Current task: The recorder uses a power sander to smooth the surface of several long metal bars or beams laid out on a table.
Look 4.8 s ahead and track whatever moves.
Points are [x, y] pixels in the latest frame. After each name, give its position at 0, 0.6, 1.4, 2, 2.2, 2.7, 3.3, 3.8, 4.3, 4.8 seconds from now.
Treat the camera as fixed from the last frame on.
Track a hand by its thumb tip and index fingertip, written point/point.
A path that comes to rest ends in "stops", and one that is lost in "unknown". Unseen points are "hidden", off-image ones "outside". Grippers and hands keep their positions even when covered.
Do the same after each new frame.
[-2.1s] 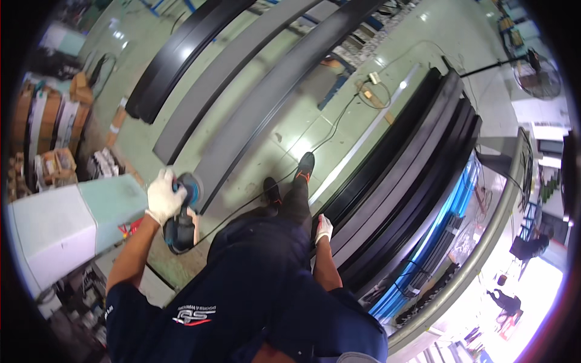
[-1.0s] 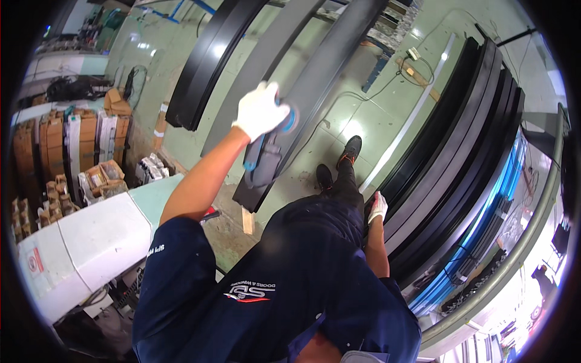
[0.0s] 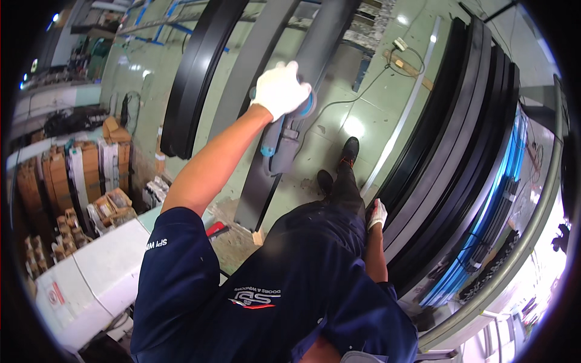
teal and grey power sander: [286, 129] [336, 19] [317, 49] [260, 177] [245, 217] [269, 163] [333, 29] [306, 89] [267, 180] [316, 83]
black sander power cord: [331, 103] [331, 103] [331, 103] [331, 103] [331, 103] [331, 103] [331, 103] [331, 103] [286, 213] [311, 161]
left hand: [306, 86]/[292, 75] outside [342, 10]/[330, 6] [281, 149]/[273, 134] [260, 196]/[255, 183] [288, 128]/[279, 118] outside [322, 48]/[308, 43] [271, 155]/[264, 149] [327, 37]/[313, 36]
right hand: [377, 196]/[373, 197] [392, 180]/[387, 182] [383, 167]/[380, 168] [359, 214]/[357, 218] [357, 214]/[357, 215] [369, 195]/[368, 196] [391, 180]/[389, 181] [338, 133]/[345, 114] [293, 216]/[283, 206] [290, 177]/[291, 181]

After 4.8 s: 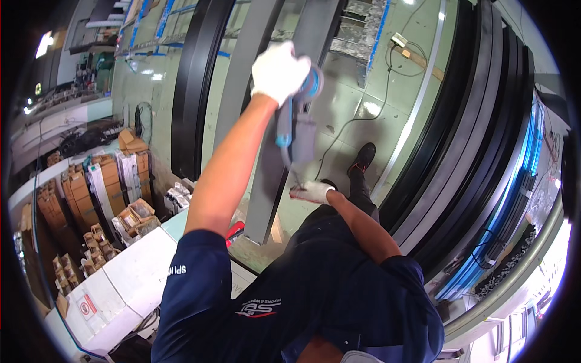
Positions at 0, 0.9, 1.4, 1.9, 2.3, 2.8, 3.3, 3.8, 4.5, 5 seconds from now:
teal and grey power sander: [297, 113] [281, 173] [316, 31] [320, 33] [273, 171] [269, 166] [326, 26] [303, 89] [268, 214] [291, 98]
black sander power cord: [310, 180] [376, 173] [407, 79] [397, 88] [354, 165] [363, 165] [410, 137] [398, 146] [368, 155] [402, 140]
left hand: [301, 61]/[288, 60] [255, 142]/[251, 148] outside/[297, 3] outside/[298, 4] [245, 144]/[242, 151] [242, 139]/[241, 147] outside [276, 55]/[269, 63] [237, 201]/[235, 209] [264, 73]/[257, 82]
right hand: [290, 199]/[294, 199] [395, 151]/[392, 155] [426, 105]/[423, 109] [406, 117]/[402, 125] [380, 163]/[381, 160] [386, 165]/[392, 163] [414, 172]/[415, 173] [412, 173]/[409, 176] [399, 150]/[401, 153] [422, 157]/[420, 161]

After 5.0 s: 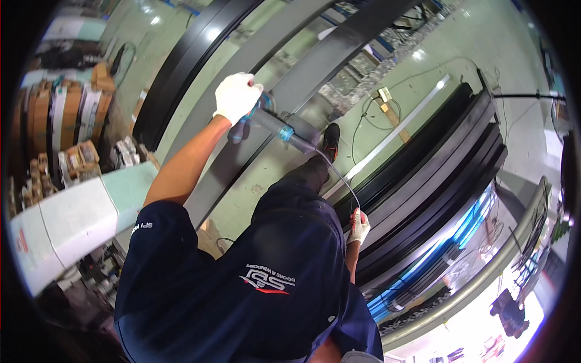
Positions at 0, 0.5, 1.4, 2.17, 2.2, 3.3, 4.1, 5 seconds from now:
teal and grey power sander: [271, 121] [309, 85] [407, 12] [392, 15] [386, 19] [413, 4] [392, 1] [364, 26]
black sander power cord: [347, 186] [370, 165] [414, 118] [421, 59] stops
left hand: [260, 88]/[249, 93] [300, 48]/[290, 50] outside outside/[388, 2] outside/[383, 2] [243, 128]/[243, 135] [241, 131]/[241, 136] [238, 128]/[238, 134]
right hand: [358, 207]/[354, 208] [383, 182]/[378, 184] [426, 138]/[421, 139] [411, 19]/[421, 9] [394, 20]/[406, 11] outside outside [337, 8]/outside

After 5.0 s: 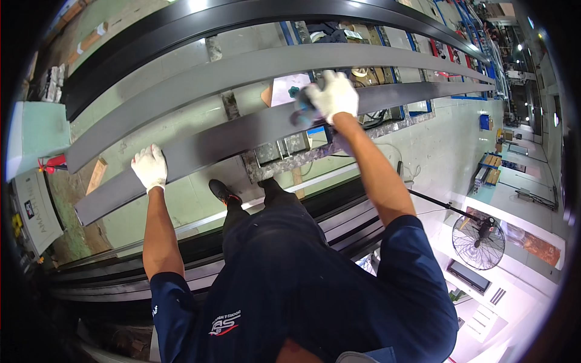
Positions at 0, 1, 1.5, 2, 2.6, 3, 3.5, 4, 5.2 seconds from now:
teal and grey power sander: [320, 116] [414, 110] [406, 108] [380, 111] [330, 110] [355, 102] [354, 108] [227, 156] [319, 126]
left hand: [154, 146]/[151, 148] [144, 159]/[144, 163] [148, 156]/[148, 159] [147, 158]/[146, 160] [153, 151]/[152, 156] [153, 152]/[151, 155] [152, 151]/[151, 156] [153, 144]/[152, 146] [338, 105]/[340, 101]
right hand: [309, 86]/[324, 78] [418, 80]/[427, 84] [406, 78]/[416, 80] [381, 87]/[391, 86] [327, 100]/[338, 91] [354, 83]/[364, 78] [349, 81]/[363, 81] [185, 135]/[198, 121] [292, 90]/[301, 83]

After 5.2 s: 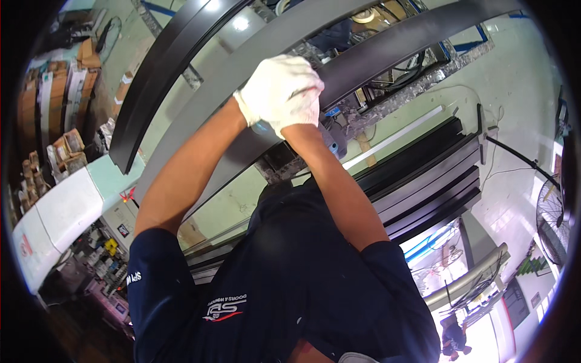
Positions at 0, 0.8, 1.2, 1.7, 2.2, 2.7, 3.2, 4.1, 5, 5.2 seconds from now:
teal and grey power sander: [304, 123] [347, 105] [242, 155] [241, 150] [360, 69] [298, 143] [229, 183] [274, 148] [399, 58] [376, 66]
black sander power cord: hidden hidden hidden hidden hidden [292, 201] [268, 210] [331, 169] [430, 117] [403, 123]
left hand: [305, 95]/[310, 86] [343, 147]/[331, 127] [249, 177]/[244, 162] [252, 164]/[235, 147] [380, 88]/[360, 90] [300, 220]/[291, 206] [246, 190]/[211, 182] [279, 114]/[252, 96] [413, 10]/[400, 9] [386, 19]/[370, 18]
right hand: [264, 91]/[275, 76] [353, 50]/[364, 53] [238, 117]/[254, 117] [234, 118]/[246, 119] [347, 25]/[359, 30] [278, 84]/[293, 81] [188, 157]/[199, 146] [278, 190]/[283, 184] [417, 113]/[422, 117] [389, 122]/[399, 124]

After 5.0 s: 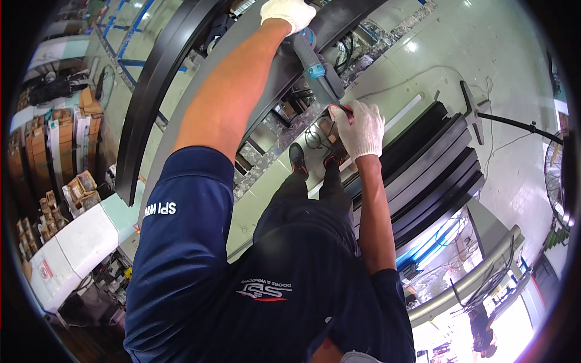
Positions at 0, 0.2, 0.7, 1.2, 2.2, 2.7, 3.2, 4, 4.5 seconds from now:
teal and grey power sander: [310, 62] [287, 78] [216, 181] [195, 198] [253, 117] [199, 203] [197, 203] [296, 81] [213, 176]
black sander power cord: [347, 111] [317, 126] [254, 204] [271, 190] [324, 173] [283, 195] [284, 195] [358, 161] [308, 180]
left hand: [307, 9]/[298, 14] [280, 31]/[272, 35] [192, 145]/[192, 148] [165, 181]/[168, 183] [240, 77]/[238, 78] [174, 188]/[173, 189] [174, 183]/[172, 186] [285, 37]/[279, 36] [192, 150]/[187, 153]
right hand: [331, 111]/[343, 113] [302, 129]/[319, 127] [245, 215]/[260, 201] [287, 192]/[301, 187] [339, 191]/[344, 199] [306, 194]/[317, 191] [311, 194]/[319, 192] [363, 183]/[363, 188] [335, 179]/[344, 173]

